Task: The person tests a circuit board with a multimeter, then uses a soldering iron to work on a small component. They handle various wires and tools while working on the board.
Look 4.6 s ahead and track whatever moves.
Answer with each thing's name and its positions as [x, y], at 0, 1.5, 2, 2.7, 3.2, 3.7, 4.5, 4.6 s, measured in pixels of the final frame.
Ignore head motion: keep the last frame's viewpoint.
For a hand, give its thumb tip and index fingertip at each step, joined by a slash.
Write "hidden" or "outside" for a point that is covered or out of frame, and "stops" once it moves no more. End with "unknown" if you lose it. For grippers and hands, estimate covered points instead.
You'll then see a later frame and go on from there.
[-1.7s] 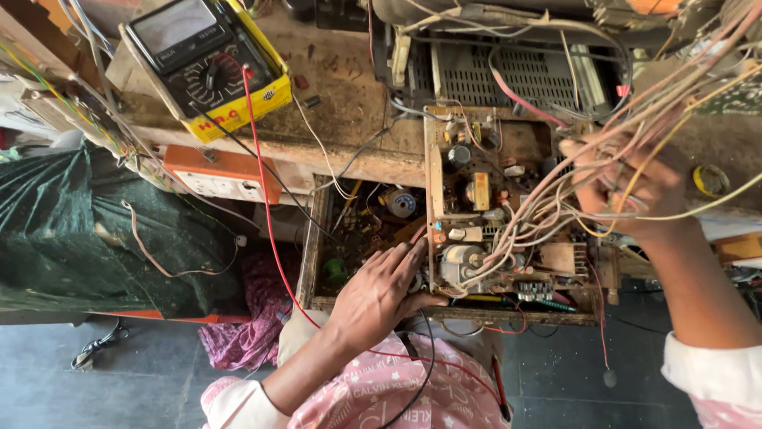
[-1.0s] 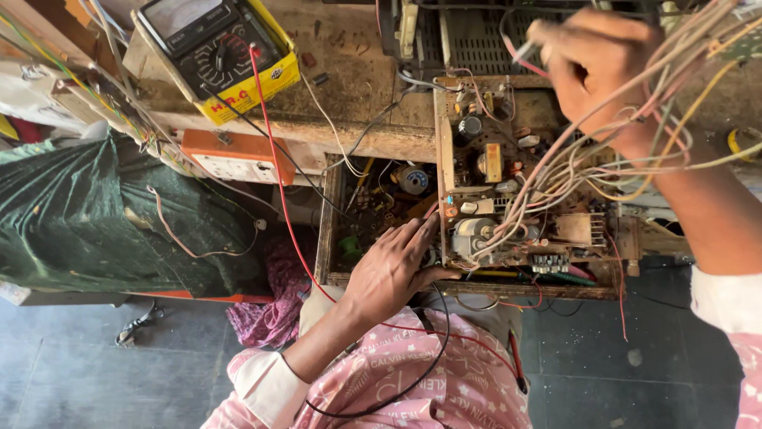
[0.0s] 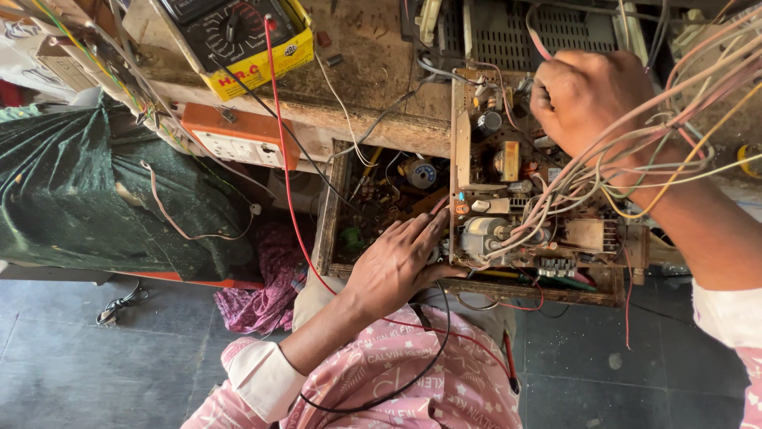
large brown TV circuit board: [538, 176] [509, 191] [508, 190] [568, 194] [597, 197] [622, 207] [605, 142] [605, 142]
bundle of wires: [601, 161] hidden hidden [625, 160] [608, 123] stops
left hand: [459, 275]/[447, 203] [459, 281]/[443, 210] [459, 284]/[441, 210] [453, 276]/[441, 206] [458, 279]/[452, 207] [481, 273]/[476, 201] [414, 222]/[414, 195] [433, 287]/[438, 244]

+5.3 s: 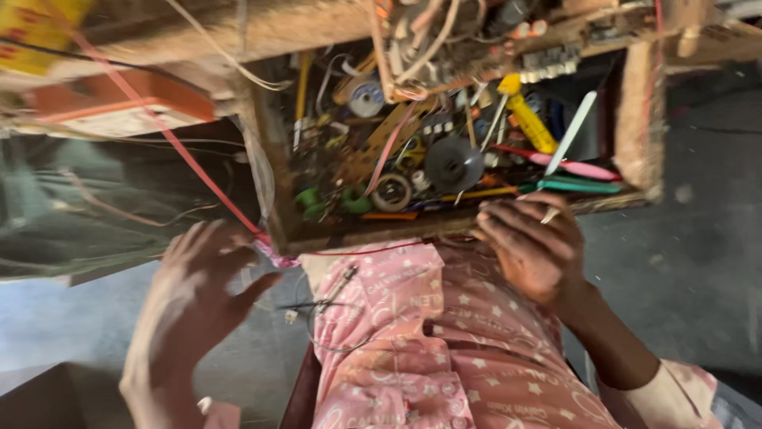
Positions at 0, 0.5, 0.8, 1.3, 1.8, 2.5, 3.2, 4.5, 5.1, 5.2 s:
wooden tool drawer: [452, 149] [433, 156] [440, 162] stops
orange-handled blade: [388, 216] [388, 216] [392, 212] [399, 207] [406, 201] [708, 48] outside hidden hidden hidden
left hand: [275, 275]/[268, 250] [329, 258]/[323, 240] [406, 279]/[401, 256] [394, 264]/[395, 245] [421, 225]/[424, 205] [655, 81]/[623, 80] outside unknown
right hand: [473, 230]/[481, 219] [564, 213]/[566, 201] [572, 218]/[576, 208] [511, 223]/[513, 204] [443, 246]/[443, 197] outside unknown

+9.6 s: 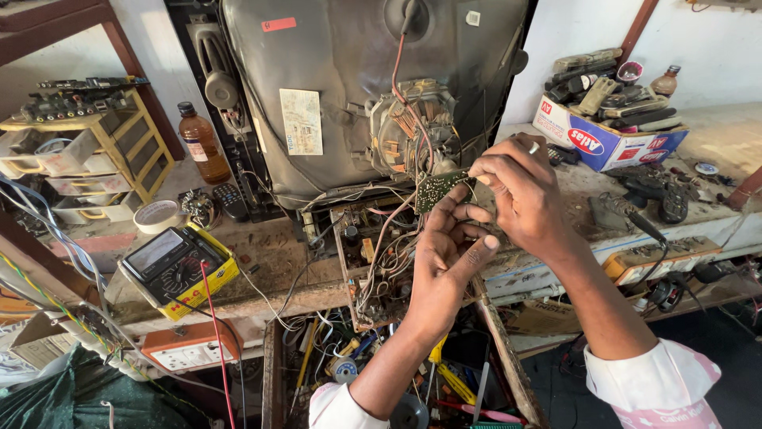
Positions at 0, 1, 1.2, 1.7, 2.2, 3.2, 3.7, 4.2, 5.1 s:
orange-handled blade: [474, 176] [474, 177] [476, 172] [474, 177] [476, 176] [472, 176] [474, 177] [473, 174] [529, 277]
left hand: [496, 244]/[467, 186] [493, 244]/[466, 188] [494, 244]/[465, 187] [494, 244]/[465, 185] [493, 245]/[466, 187] [493, 245]/[466, 188] [492, 244]/[465, 188] [492, 245]/[463, 187] [489, 284]/[484, 265]
right hand: [489, 178]/[481, 173] [488, 173]/[481, 171] [486, 166]/[482, 166] [488, 175]/[480, 172] [491, 172]/[480, 169] [489, 176]/[479, 171] [492, 178]/[480, 174] [488, 174]/[477, 167] [525, 256]/[526, 255]

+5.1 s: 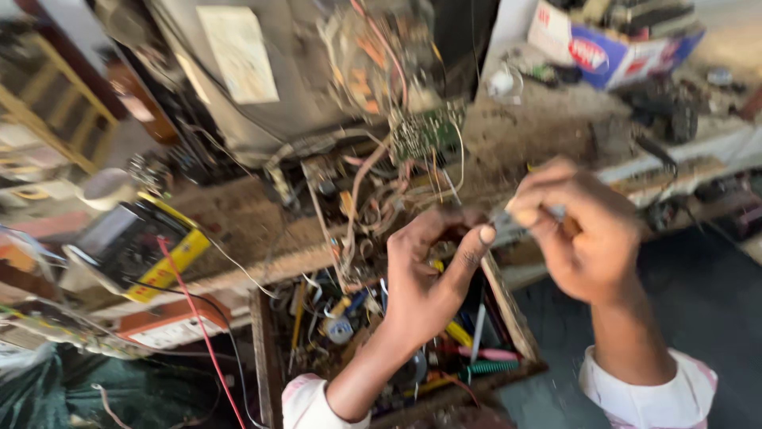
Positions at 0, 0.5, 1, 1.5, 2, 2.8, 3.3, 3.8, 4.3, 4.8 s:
orange-handled blade: [530, 222] [589, 203] [559, 161] [555, 168] [553, 168] [561, 166] [534, 175] [482, 124] [468, 119] [470, 115]
left hand: [484, 233]/[478, 213] [446, 324]/[451, 324] [471, 348]/[471, 335] [468, 342]/[468, 329] [467, 339]/[468, 324] [466, 338]/[468, 322] [465, 328]/[464, 314] [456, 305]/[456, 294] stops
right hand: [525, 198]/[526, 197] [572, 195]/[570, 195] [557, 162]/[556, 161] [555, 165]/[552, 164] [554, 166]/[549, 163] [559, 163]/[553, 162] [558, 163]/[558, 162] [493, 127]/[498, 118] [471, 121]/[479, 120] [473, 117]/[481, 116]

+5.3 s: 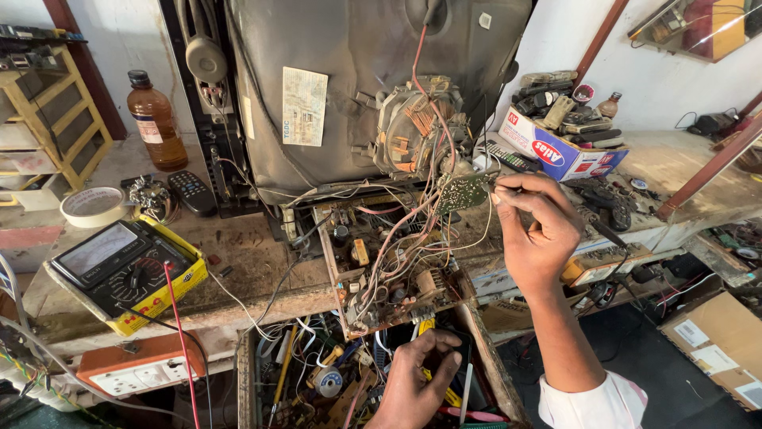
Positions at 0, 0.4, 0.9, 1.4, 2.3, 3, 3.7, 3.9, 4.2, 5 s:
orange-handled blade: [510, 191] [509, 190] [510, 189] [511, 189] [531, 247] [476, 252] stops
soldering iron: [606, 231] [606, 231] [606, 231] [606, 231] [606, 231] [606, 231] [653, 237] [648, 254] [616, 260] [574, 251]
left hand: [457, 359]/[455, 346] [457, 359]/[456, 346] [457, 357]/[456, 345] [457, 356]/[456, 345] [455, 368]/[453, 354] [456, 383]/[454, 358] [464, 394]/[461, 376] [458, 385]/[462, 368] [457, 386]/[463, 367] [467, 391]/[463, 366]
right hand: [495, 194]/[502, 192] [498, 194]/[502, 190] [505, 194]/[506, 190] [505, 193]/[508, 189] [516, 237]/[511, 229] [574, 232]/[573, 228] [673, 251]/[659, 252] [694, 271]/[672, 268] [641, 262]/[631, 275] [583, 250]/[583, 251]

